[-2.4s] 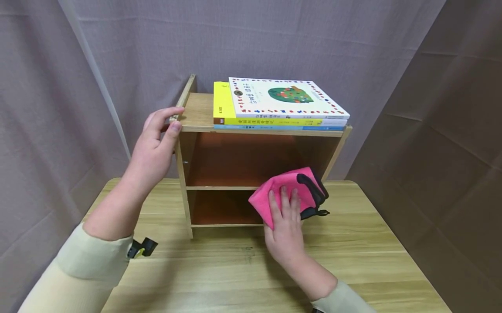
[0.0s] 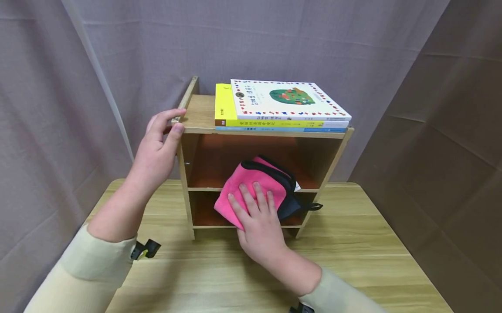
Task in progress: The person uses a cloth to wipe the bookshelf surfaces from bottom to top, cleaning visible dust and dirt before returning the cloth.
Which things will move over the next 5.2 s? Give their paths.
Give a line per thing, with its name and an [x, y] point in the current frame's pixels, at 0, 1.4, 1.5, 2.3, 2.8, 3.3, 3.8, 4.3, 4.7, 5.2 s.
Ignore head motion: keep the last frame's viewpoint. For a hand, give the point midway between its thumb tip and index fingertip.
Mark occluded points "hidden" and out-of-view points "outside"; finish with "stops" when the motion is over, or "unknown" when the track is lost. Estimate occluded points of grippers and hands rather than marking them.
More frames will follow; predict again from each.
pink cleaning cloth with black trim: [257, 192] [234, 191] [233, 191] [219, 192] [215, 192] [211, 193] [208, 196] [208, 198] [204, 210] [204, 214]
right hand: [243, 208] [219, 209] [219, 209] [205, 210] [200, 211] [199, 213] [196, 216] [196, 218] [194, 225] [197, 228]

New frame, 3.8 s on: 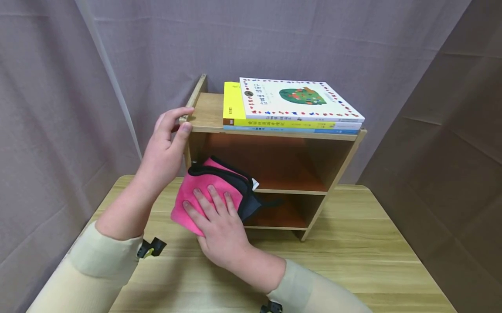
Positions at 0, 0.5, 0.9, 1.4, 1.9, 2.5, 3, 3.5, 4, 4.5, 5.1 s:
pink cleaning cloth with black trim: [214, 196] [215, 198] [210, 209] [210, 213] [212, 217] [213, 220] [216, 225] [217, 225] [217, 226] [219, 227] [226, 230]
right hand: [201, 215] [202, 217] [200, 224] [202, 227] [206, 228] [209, 236] [213, 241] [214, 241] [215, 241] [221, 243] [233, 241]

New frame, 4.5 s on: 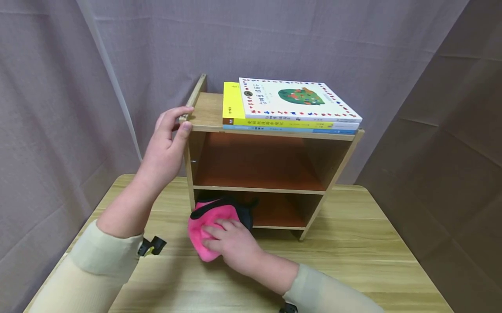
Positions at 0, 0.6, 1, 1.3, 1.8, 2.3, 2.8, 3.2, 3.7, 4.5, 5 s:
pink cleaning cloth with black trim: [218, 226] [225, 229] [227, 231] [229, 229] [242, 207] [257, 179] [269, 165] [274, 162] [263, 177] [265, 179] [275, 172]
right hand: [219, 241] [232, 240] [233, 241] [236, 241] [247, 226] [261, 197] [274, 179] [277, 177] [273, 182] [278, 184] [285, 173]

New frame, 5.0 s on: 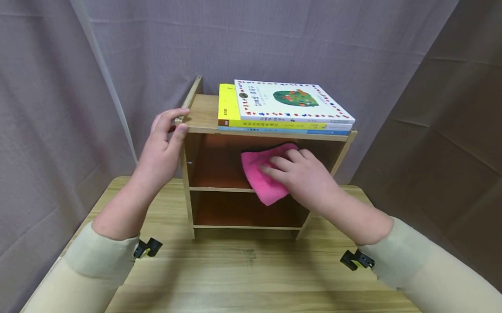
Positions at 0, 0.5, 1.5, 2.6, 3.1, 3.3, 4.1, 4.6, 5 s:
pink cleaning cloth with black trim: [271, 172] [285, 167] [307, 171] [304, 168] [300, 170] [298, 172] [293, 173] [289, 173] [288, 173]
right hand: [280, 173] [297, 173] [325, 175] [308, 175] [297, 182] [291, 186] [286, 186] [282, 184] [279, 182]

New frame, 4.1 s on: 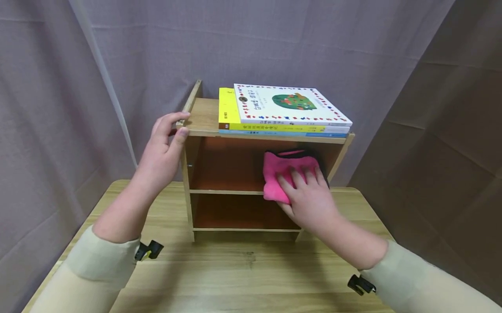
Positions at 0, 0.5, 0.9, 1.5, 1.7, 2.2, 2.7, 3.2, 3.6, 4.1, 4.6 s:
pink cleaning cloth with black trim: [292, 175] [289, 175] [287, 175] [280, 177] [276, 177] [269, 177] [257, 177] [245, 177] [239, 177] [232, 177] [226, 178]
right hand: [285, 188] [281, 186] [279, 184] [271, 186] [268, 185] [260, 186] [248, 185] [236, 186] [229, 188] [222, 188] [215, 188]

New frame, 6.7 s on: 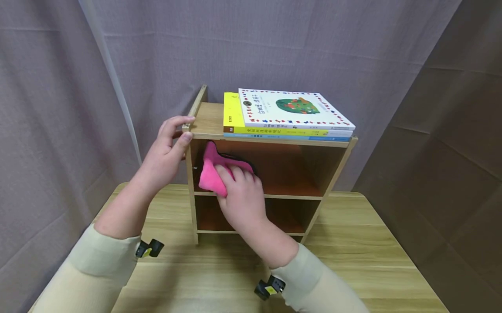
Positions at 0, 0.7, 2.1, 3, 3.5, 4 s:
pink cleaning cloth with black trim: [222, 170] [213, 162] [199, 166] [204, 174] [204, 183] [208, 185]
right hand: [226, 176] [224, 160] [215, 173] [215, 182] [214, 192] [216, 196]

